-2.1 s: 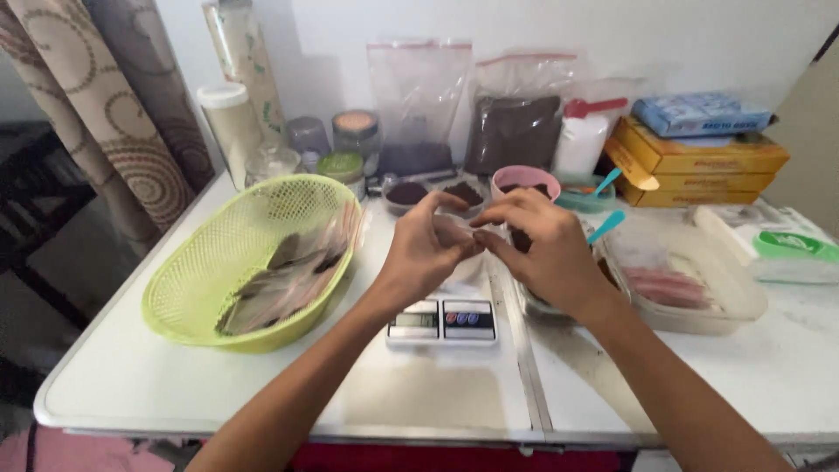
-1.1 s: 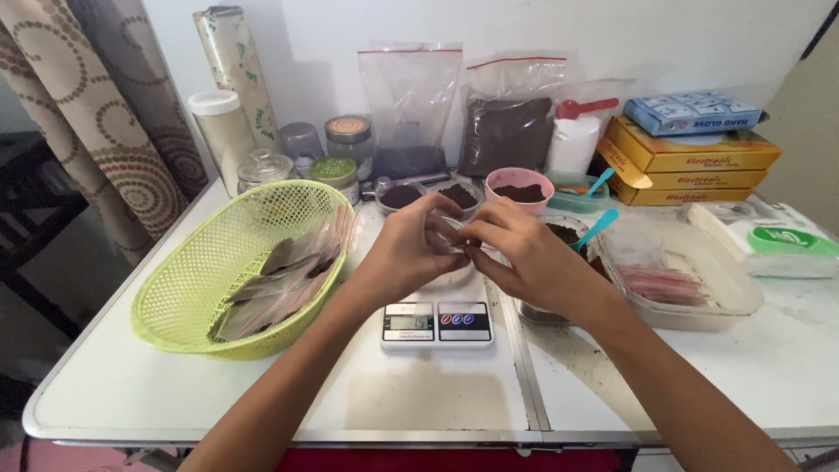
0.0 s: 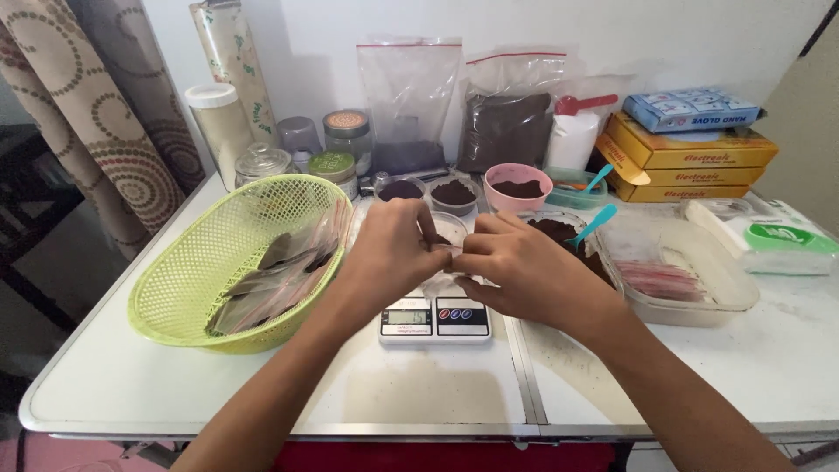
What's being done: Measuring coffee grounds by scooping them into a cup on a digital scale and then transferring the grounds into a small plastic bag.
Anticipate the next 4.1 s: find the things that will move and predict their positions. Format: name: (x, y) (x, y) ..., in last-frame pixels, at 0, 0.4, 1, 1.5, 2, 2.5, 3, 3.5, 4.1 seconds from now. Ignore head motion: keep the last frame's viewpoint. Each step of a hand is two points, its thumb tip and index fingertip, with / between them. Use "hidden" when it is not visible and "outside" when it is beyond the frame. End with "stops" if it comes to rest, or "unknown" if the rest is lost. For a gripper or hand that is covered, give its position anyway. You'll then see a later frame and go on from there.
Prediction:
small clear zip bag: (448, 257) (426, 268) (440, 243) (448, 282) (463, 278) (451, 257) (440, 242) (426, 215) (416, 223)
teal plastic spoon: (591, 227) (591, 227) (591, 227) (591, 227) (591, 227) (591, 227) (591, 227) (585, 223) (570, 207)
left hand: (445, 247)/(434, 243) (428, 239)/(425, 231) (490, 243)/(460, 199) (439, 309)/(465, 281) (469, 321)/(495, 259) (469, 282)/(480, 249) (464, 263)/(468, 239) (447, 229)/(450, 200) (432, 224)/(424, 199)
right hand: (461, 279)/(466, 278) (432, 289)/(441, 297) (464, 274)/(456, 269) (497, 309)/(466, 307) (493, 320)/(468, 309) (487, 291)/(463, 276) (542, 214)/(527, 198) (580, 215)/(595, 224) (569, 190)/(591, 209)

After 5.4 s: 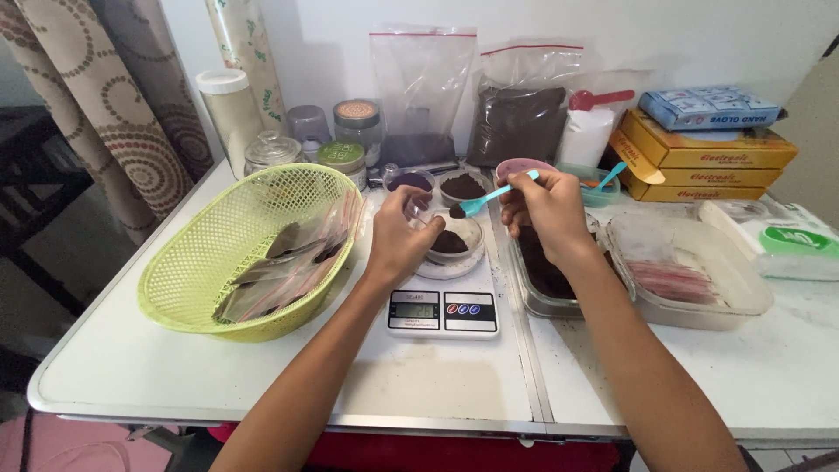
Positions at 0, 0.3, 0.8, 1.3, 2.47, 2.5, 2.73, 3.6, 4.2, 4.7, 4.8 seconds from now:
teal plastic spoon: (494, 194) (479, 188) (483, 189) (473, 226) (426, 193) (418, 194) (414, 210) (410, 194) (436, 178) (476, 218) (473, 223)
left hand: (441, 221)/(430, 195) (448, 227)/(438, 198) (444, 227)/(435, 196) (438, 224)/(431, 199) (442, 216)/(431, 189) (440, 213)/(431, 186) (447, 208)/(437, 183) (437, 213)/(425, 177) (440, 215)/(431, 188) (434, 222)/(425, 206) (436, 222)/(426, 208)
right hand: (509, 176)/(501, 186) (496, 168)/(484, 176) (504, 166)/(492, 176) (484, 207)/(477, 220) (418, 194)/(419, 190) (417, 189)/(419, 185) (413, 174)/(414, 191) (412, 171)/(413, 180) (453, 148)/(454, 173) (490, 195)/(490, 214) (485, 202)/(480, 213)

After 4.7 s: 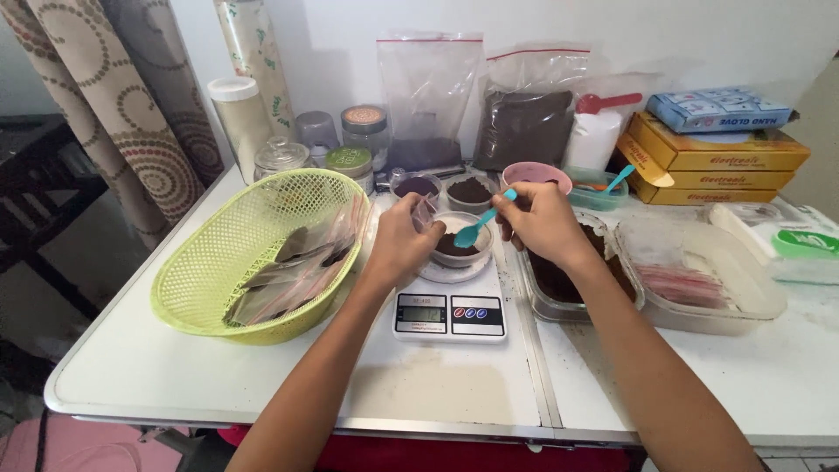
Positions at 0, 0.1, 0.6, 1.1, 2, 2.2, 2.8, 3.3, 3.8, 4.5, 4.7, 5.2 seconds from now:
teal plastic spoon: (482, 220) (479, 225) (489, 213) (503, 191) (493, 207) (478, 226) (498, 202) (466, 209) (493, 200) (478, 214) (473, 223) (479, 214)
left hand: (441, 225)/(432, 209) (442, 224)/(433, 210) (443, 226)/(437, 204) (448, 231)/(443, 208) (439, 226)/(436, 209) (440, 225)/(435, 210) (445, 227)/(439, 211) (450, 233)/(443, 211) (441, 228)/(438, 210) (448, 231)/(447, 213) (446, 233)/(450, 210) (447, 234)/(453, 206)
right hand: (496, 197)/(496, 216) (491, 205)/(486, 215) (504, 198)/(501, 205) (522, 172)/(515, 177) (509, 192)/(504, 191) (491, 215)/(485, 213) (518, 186)/(516, 191) (472, 202)/(468, 201) (513, 179)/(506, 184) (493, 218)/(490, 207) (496, 228)/(491, 214) (491, 219)/(490, 208)

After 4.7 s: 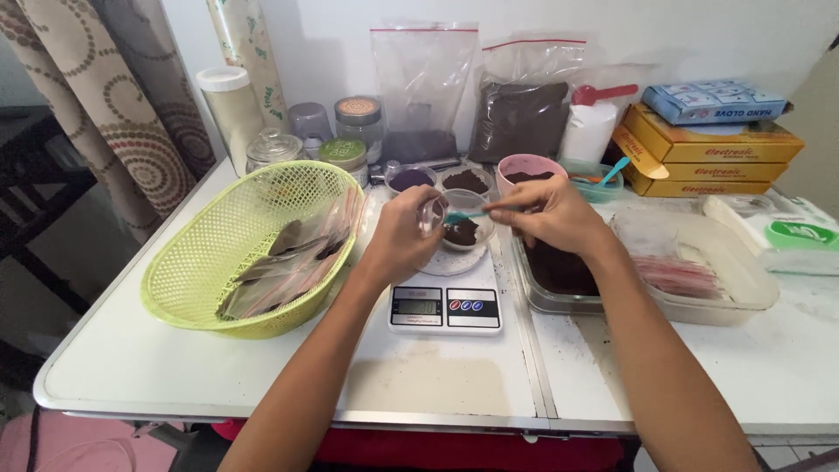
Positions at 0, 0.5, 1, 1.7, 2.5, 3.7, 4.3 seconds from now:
teal plastic spoon: (469, 215) (475, 206) (470, 221) (475, 212) (473, 202) (486, 215) (493, 207)
left hand: (442, 225)/(446, 202) (443, 226)/(449, 198) (438, 222)/(449, 194) (437, 219)/(449, 195) (443, 219)/(451, 198) (431, 217)/(433, 194) (431, 223)/(429, 203)
right hand: (492, 219)/(488, 206) (488, 211)/(486, 200) (482, 224)/(478, 211) (494, 219)/(490, 205) (483, 209)/(479, 204) (499, 210)/(491, 211) (510, 195)/(505, 199)

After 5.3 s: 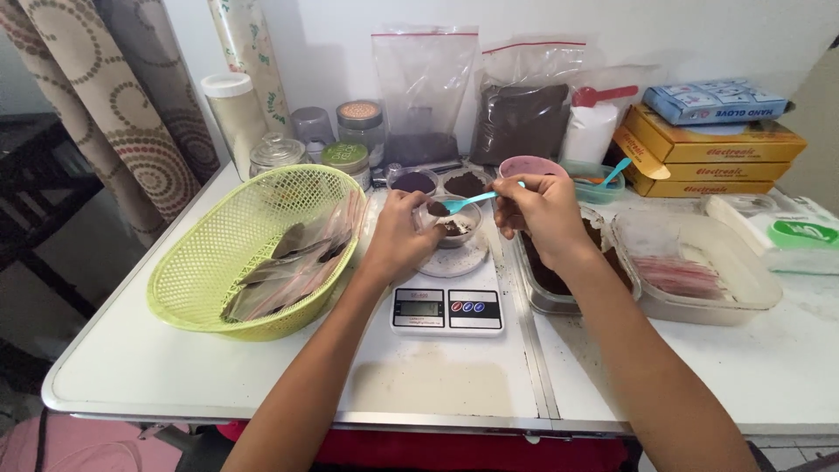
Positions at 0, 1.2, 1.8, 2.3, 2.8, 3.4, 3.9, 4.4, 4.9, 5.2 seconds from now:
teal plastic spoon: (477, 198) (493, 196) (464, 205) (462, 220) (459, 215) (468, 219) (466, 223) (464, 213) (480, 197) (478, 211)
clear plastic weighing cup: (454, 226) (458, 221) (458, 217) (456, 215) (456, 214) (456, 211) (455, 212) (454, 201) stops
left hand: (446, 228)/(433, 209) (447, 231)/(437, 209) (436, 215)/(443, 200) (431, 220)/(439, 198) (433, 222)/(439, 199) (431, 218)/(439, 198) (430, 214)/(438, 197) (426, 212)/(428, 191) stops
right hand: (493, 183)/(493, 191) (503, 177)/(499, 184) (476, 214)/(471, 206) (475, 226)/(468, 218) (476, 221)/(469, 213) (481, 222)/(476, 215) (483, 226)/(473, 216) (481, 218)/(473, 207) (490, 198)/(485, 193) (480, 210)/(476, 206)

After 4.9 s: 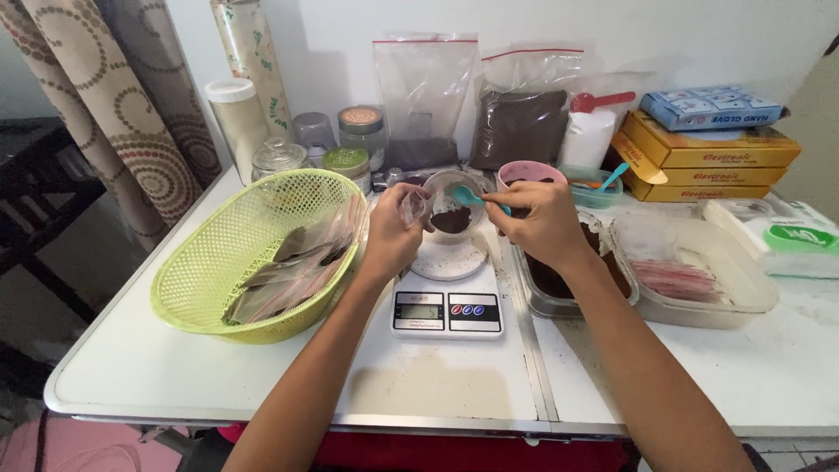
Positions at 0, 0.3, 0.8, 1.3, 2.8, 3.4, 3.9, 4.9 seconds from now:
small clear zip bag: (412, 211) (412, 210) (408, 209) (413, 213) (425, 222) (412, 224) stops
teal plastic spoon: (480, 201) (477, 214) (476, 216) (479, 214) (455, 215) (491, 201) (470, 210) (457, 225)
clear plastic weighing cup: (451, 206) (450, 205) (446, 206) (450, 217) (454, 230) (452, 226) (455, 221) (453, 216)
left hand: (430, 214)/(430, 197) (427, 215)/(428, 197) (427, 212)/(426, 198) (427, 217)/(425, 203) (449, 230)/(437, 212) (429, 225)/(422, 217) (429, 223)/(431, 207) (422, 225)/(429, 203)
right hand: (489, 202)/(485, 197) (479, 213)/(476, 210) (483, 216)/(475, 211) (493, 206)/(486, 208) (454, 213)/(449, 214) (500, 182)/(498, 188) (482, 215)/(476, 204) (466, 235)/(458, 228)

